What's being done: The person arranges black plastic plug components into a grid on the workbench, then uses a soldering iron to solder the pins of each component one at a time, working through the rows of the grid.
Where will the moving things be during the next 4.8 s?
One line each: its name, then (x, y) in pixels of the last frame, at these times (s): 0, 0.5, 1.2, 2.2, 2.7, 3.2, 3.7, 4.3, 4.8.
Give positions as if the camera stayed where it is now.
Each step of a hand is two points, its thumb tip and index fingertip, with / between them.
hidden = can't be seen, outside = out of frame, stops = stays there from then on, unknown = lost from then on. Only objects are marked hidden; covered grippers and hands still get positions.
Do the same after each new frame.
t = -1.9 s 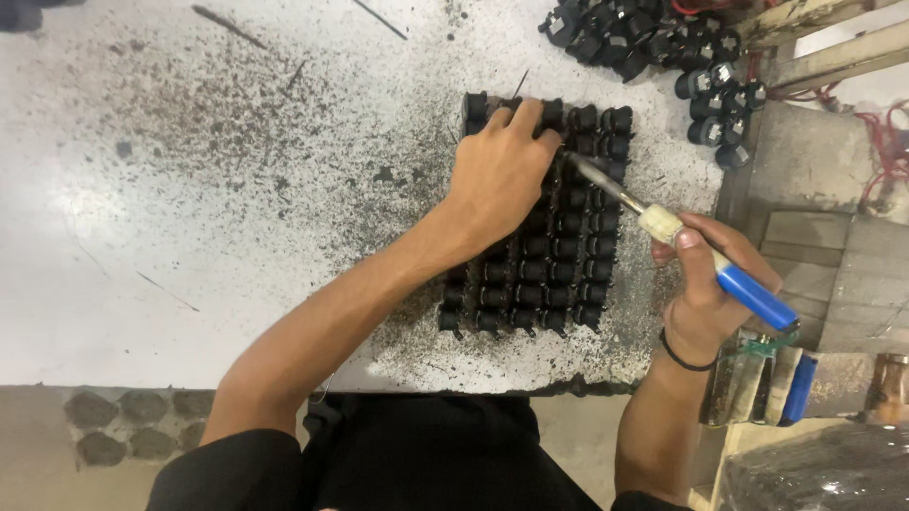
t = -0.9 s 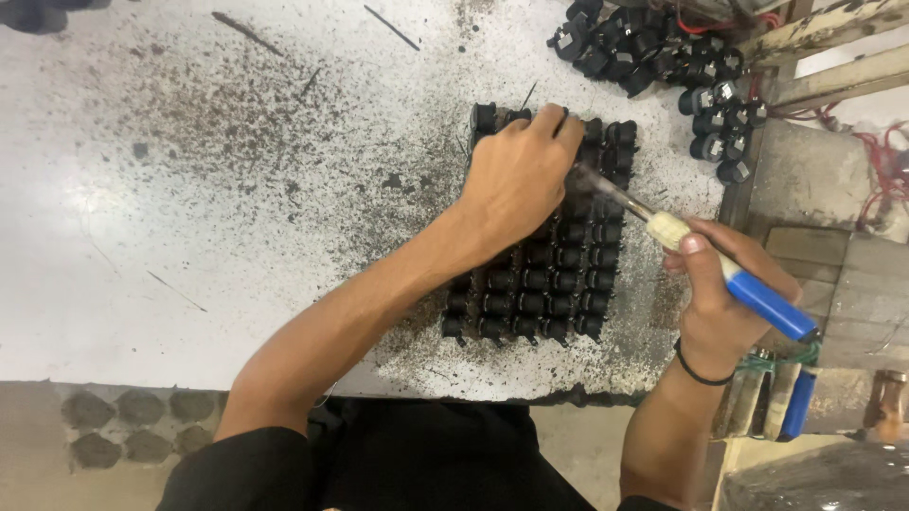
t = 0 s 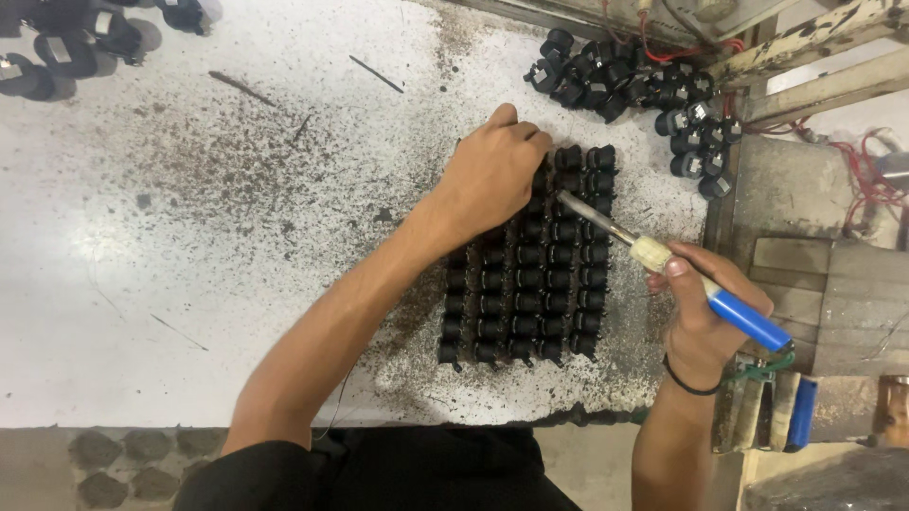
soldering iron with blue and cream handle: (670, 267) (665, 261) (661, 258) (668, 236) (664, 229) (663, 219) (643, 235) (639, 230) (632, 220)
left hand: (524, 172)/(538, 153) (524, 203)/(534, 192) (531, 204)/(543, 191) (523, 179)/(536, 162) (537, 182)/(547, 164) (505, 153)/(517, 138) (495, 180)/(504, 165) (505, 185)/(510, 171) (511, 182)/(516, 169)
right hand: (675, 261)/(676, 244) (668, 253)/(672, 242) (658, 249)/(665, 235) (671, 230)/(671, 221) (663, 224)/(670, 206) (660, 215)/(668, 197) (653, 231)/(649, 215) (641, 224)/(645, 209) (626, 213)/(637, 193)

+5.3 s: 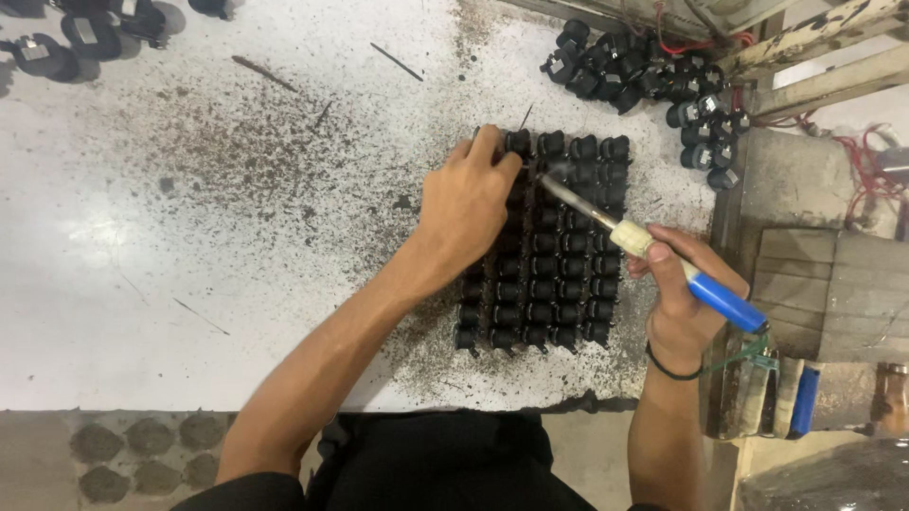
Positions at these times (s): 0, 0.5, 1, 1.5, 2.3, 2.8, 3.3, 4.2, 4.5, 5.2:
soldering iron with blue and cream handle: (650, 251) (644, 246) (639, 243) (640, 242) (635, 284) (628, 277) (633, 315) (619, 307) (645, 311) (625, 342)
thin solder wire: (525, 168) hidden hidden hidden hidden hidden (521, 228) (509, 212) (505, 206) hidden
left hand: (494, 176)/(507, 160) (508, 202)/(516, 185) (509, 200)/(521, 183) (506, 190)/(517, 170) (502, 229)/(512, 212) (509, 219)/(518, 204) (491, 245)/(503, 227) (505, 243)/(514, 227) (493, 232)/(495, 220) (498, 276)/(506, 261)
right hand: (657, 242)/(655, 226) (642, 242)/(651, 225) (635, 233)/(648, 218) (642, 237)/(652, 220) (634, 277)/(644, 265) (622, 269)/(636, 257) (636, 312)/(639, 298) (613, 293)/(629, 280) (643, 306)/(652, 289) (622, 339)/(635, 323)

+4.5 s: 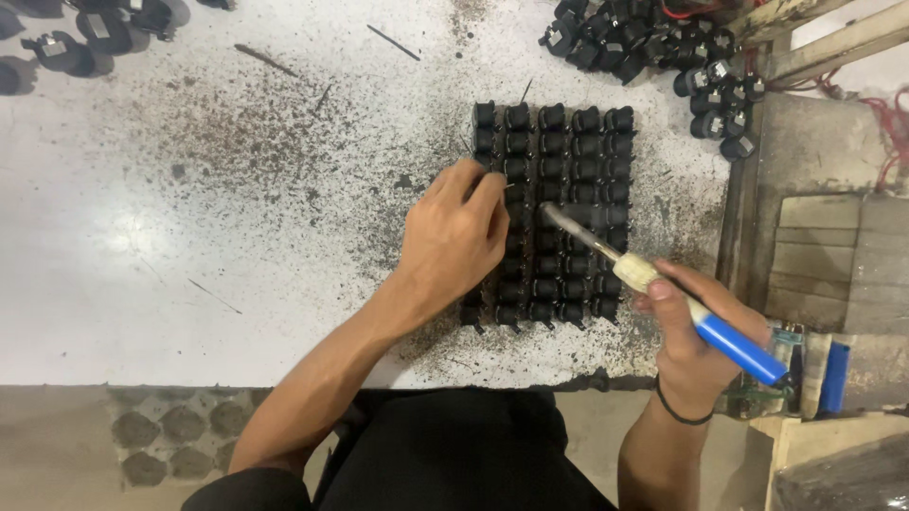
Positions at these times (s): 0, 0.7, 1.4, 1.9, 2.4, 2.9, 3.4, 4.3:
soldering iron with blue and cream handle: (655, 285) (635, 318) (626, 314) (645, 342) (636, 345) (627, 345) (629, 339) (629, 372)
thin solder wire: (508, 185) hidden hidden (517, 242) hidden hidden hidden hidden
left hand: (497, 211)/(498, 199) (504, 256)/(512, 241) (510, 251)/(519, 231) (497, 251)/(508, 235) (505, 266)/(514, 256) (508, 276)/(519, 260) (513, 256)/(516, 245) (507, 305)/(518, 284)
right hand: (651, 280)/(662, 263) (631, 314)/(646, 299) (620, 306)/(637, 291) (651, 338)/(654, 320) (639, 341)/(648, 321) (622, 337)/(641, 318) (626, 342)/(643, 318) (628, 368)/(644, 350)

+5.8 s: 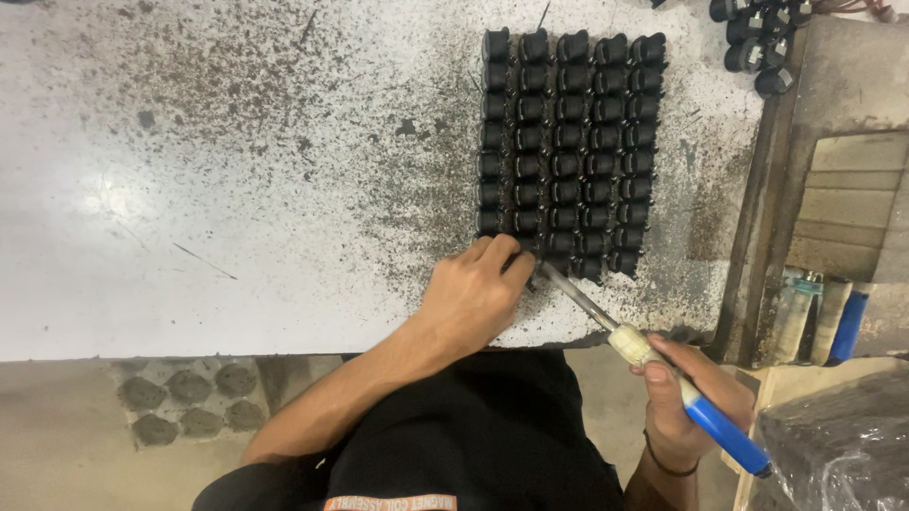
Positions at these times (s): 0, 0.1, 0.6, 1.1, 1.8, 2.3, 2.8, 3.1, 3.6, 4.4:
soldering iron with blue and cream handle: (648, 359) (648, 359) (629, 361) (651, 362) (639, 393) (632, 392) (626, 385) (626, 386) (717, 370) (870, 311)
thin solder wire: hidden hidden hidden (513, 272) (518, 285) (520, 282) (517, 277) (524, 279) (554, 324) (564, 368)
left hand: (509, 280)/(522, 260) (513, 280)/(525, 261) (514, 281)/(525, 261) (498, 286)/(510, 265) (505, 305)/(518, 286) (507, 307)/(521, 286) (505, 296)/(516, 271) (509, 302)/(528, 275) (541, 330)/(578, 316) (558, 370)/(572, 364)
right hand: (652, 359)/(660, 340) (651, 356)/(661, 338) (618, 353)/(640, 332) (664, 366)/(661, 344) (641, 394)/(655, 366) (627, 388)/(648, 365) (615, 381)/(638, 357) (615, 381)/(636, 357) (751, 384)/(729, 366) (875, 309)/(856, 293)

